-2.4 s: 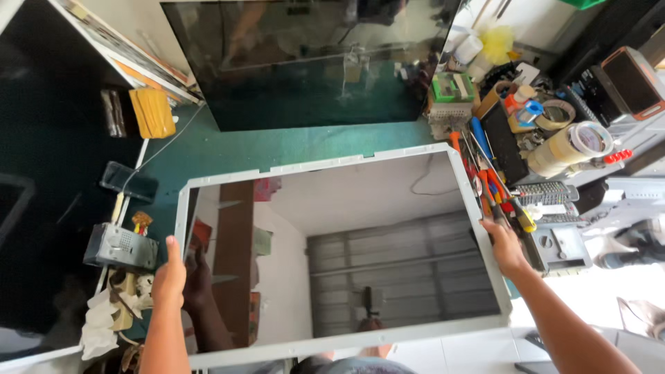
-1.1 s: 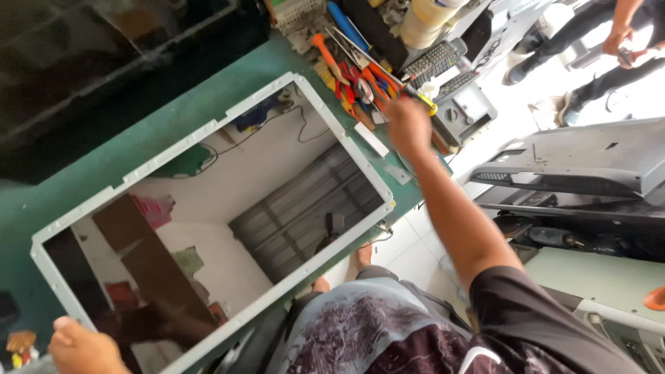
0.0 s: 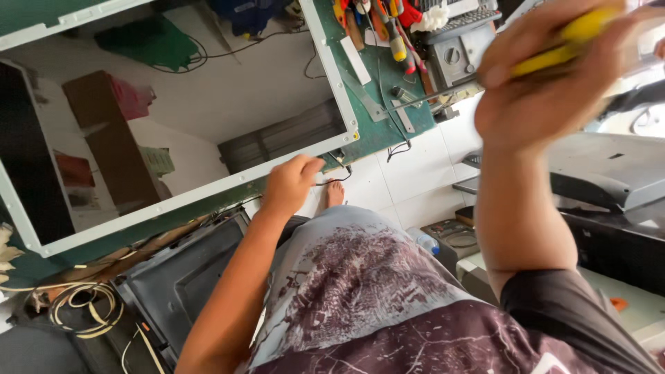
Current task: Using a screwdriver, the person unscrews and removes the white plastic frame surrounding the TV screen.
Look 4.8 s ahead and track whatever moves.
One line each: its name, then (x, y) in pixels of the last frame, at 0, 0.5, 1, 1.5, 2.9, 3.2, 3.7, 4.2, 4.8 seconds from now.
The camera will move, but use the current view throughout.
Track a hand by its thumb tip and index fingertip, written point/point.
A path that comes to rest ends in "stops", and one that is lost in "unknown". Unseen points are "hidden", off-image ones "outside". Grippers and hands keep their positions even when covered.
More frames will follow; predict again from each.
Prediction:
yellow and black screwdriver: (530, 64) (420, 85) (396, 88) (393, 93) (392, 73) (385, 79) (400, 92) (471, 75) (228, 140)
left hand: (319, 164)/(316, 167) (338, 156)/(349, 125) (339, 156)/(349, 126) (343, 153)/(349, 127) (353, 140)/(349, 132) (353, 139)/(350, 134) (353, 140)/(348, 136) (331, 149)/(330, 151) (249, 194)/(243, 167)
right hand: (633, 39)/(541, 48) (442, 45)/(403, 68) (416, 54)/(384, 72) (444, 45)/(377, 70) (356, 114)/(360, 101) (356, 117)/(358, 102) (365, 117)/(369, 108) (404, 90)/(414, 92) (224, 164)/(223, 156)

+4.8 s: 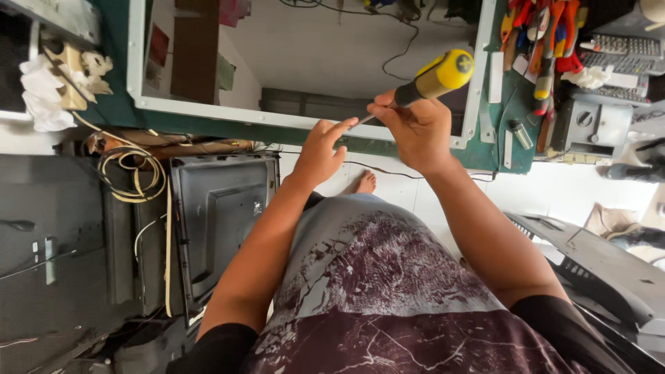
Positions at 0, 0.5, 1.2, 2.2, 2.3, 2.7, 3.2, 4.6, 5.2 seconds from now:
yellow and black screwdriver: (421, 88) (409, 89) (390, 83) (395, 93) (398, 102) (391, 83) (509, 72) (258, 72) (230, 46)
left hand: (341, 147)/(353, 121) (342, 148)/(357, 123) (366, 124)/(359, 116) (354, 136)/(353, 128) (356, 135)/(354, 129) (354, 133)/(353, 130) (345, 127)/(345, 127) (263, 129)/(264, 105) (241, 105)/(253, 97)
right hand: (376, 108)/(382, 101) (369, 108)/(373, 99) (350, 109)/(352, 100) (348, 125)/(362, 107) (354, 120)/(364, 113) (355, 119)/(361, 103) (420, 84)/(428, 81) (229, 93)/(232, 86) (219, 85)/(217, 75)

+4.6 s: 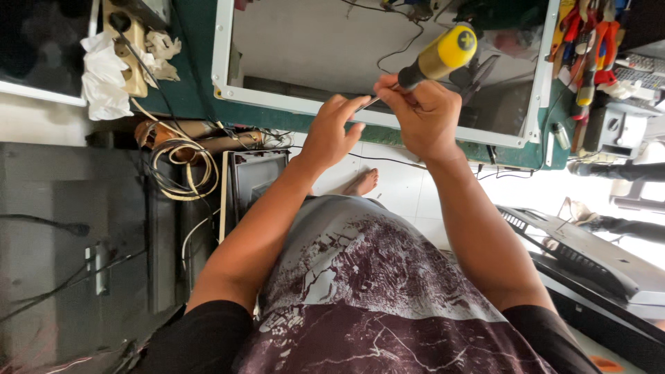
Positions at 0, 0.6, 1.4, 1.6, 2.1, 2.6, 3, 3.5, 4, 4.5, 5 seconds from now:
yellow and black screwdriver: (423, 70) (402, 42) (397, 71) (397, 53) (517, 79) outside outside (654, 58) outside outside outside
left hand: (358, 125)/(366, 100) (367, 100)/(372, 93) (352, 116)/(350, 109) (348, 117)/(342, 112) (343, 112)/(342, 111) (481, 107)/(488, 106) (520, 109)/(543, 90) (518, 111)/(530, 92) (563, 93)/(553, 86) (513, 104)/(515, 99) (517, 102)/(518, 101)
right hand: (379, 89)/(385, 81) (380, 80)/(375, 70) (378, 92)/(391, 86) (378, 93)/(392, 78) (483, 86)/(489, 81) (659, 71)/outside (654, 61)/(655, 73) (632, 71)/(638, 72) (647, 67)/(656, 67) (632, 66)/(643, 59) (634, 79)/(643, 72)

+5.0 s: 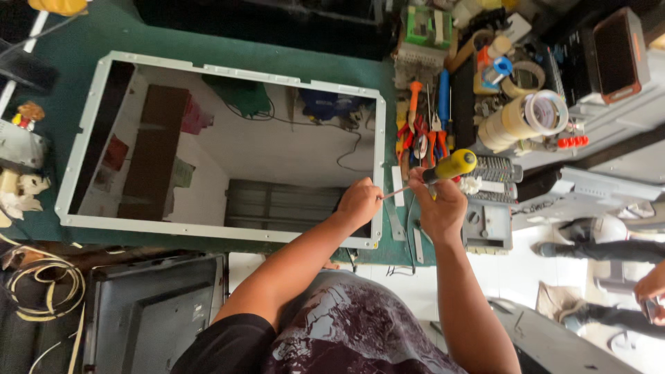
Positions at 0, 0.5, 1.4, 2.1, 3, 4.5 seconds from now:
yellow and black screwdriver: (439, 172) (438, 175) (444, 84) (438, 80) (436, 74) (435, 72)
left hand: (378, 200)/(379, 199) (380, 202)/(380, 200) (378, 150)/(387, 129) (376, 147)/(387, 132) (405, 121)/(395, 117) (384, 142)/(382, 139)
right hand: (408, 184)/(414, 178) (404, 185)/(409, 181) (418, 99)/(420, 94) (415, 97)/(414, 94) (410, 91)/(412, 87) (403, 97)/(416, 88)

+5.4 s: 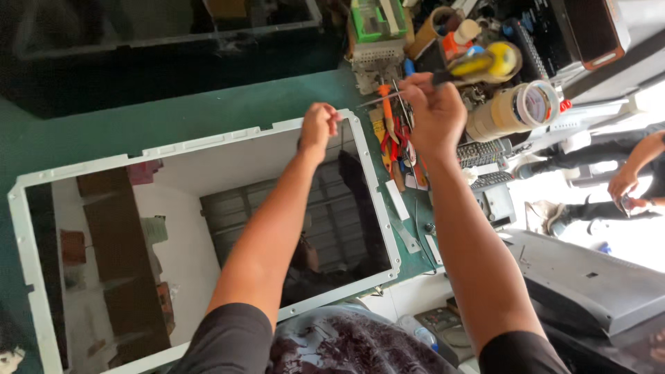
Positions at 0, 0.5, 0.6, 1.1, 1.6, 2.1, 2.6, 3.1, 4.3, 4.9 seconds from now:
yellow and black screwdriver: (457, 73) (380, 57) (380, 56) (373, 58) (372, 42) (376, 31) (391, 39) (509, 101) (339, 89) (255, 67)
left hand: (328, 114)/(334, 113) (320, 126)/(334, 107) (320, 126)/(334, 108) (325, 123)/(335, 105) (353, 101)/(339, 93) (331, 113)/(332, 117) (335, 117)/(333, 115) (300, 87)/(300, 94) (220, 132)/(235, 126) (238, 135)/(262, 118)
right hand: (408, 87)/(413, 85) (354, 81)/(354, 76) (354, 79)/(354, 75) (347, 79)/(362, 87) (348, 69)/(357, 74) (348, 65)/(355, 50) (364, 67)/(366, 59) (448, 94)/(452, 92) (304, 120)/(311, 115) (234, 93)/(238, 88)

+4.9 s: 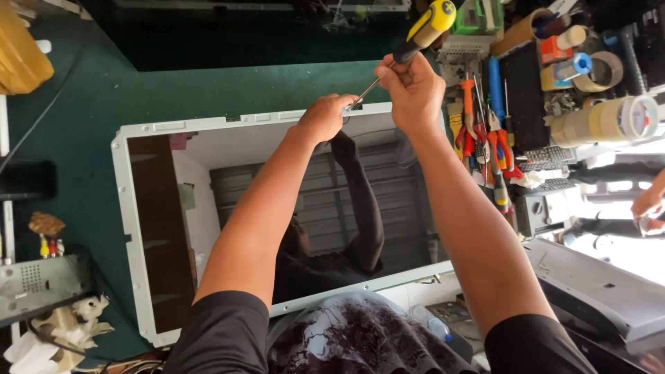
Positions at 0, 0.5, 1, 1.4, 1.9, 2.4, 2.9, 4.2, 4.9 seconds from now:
yellow and black screwdriver: (414, 45) (411, 32) (413, 30) (416, 25) (450, 34) (623, 211) (619, 204) (255, 39) (242, 35)
left hand: (335, 112)/(359, 97) (358, 94)/(374, 83) (362, 100)/(362, 86) (349, 106)/(350, 110) (348, 102)/(345, 108) (371, 77)/(369, 80) (345, 82)/(339, 78) (245, 106)/(250, 108) (243, 99)/(250, 83)
right hand: (382, 68)/(387, 64) (381, 60)/(385, 55) (388, 60)/(388, 47) (385, 63)/(393, 47) (410, 61)/(416, 50) (548, 177)/(565, 182) (550, 197)/(560, 191) (237, 79)/(239, 73) (236, 73)/(225, 59)

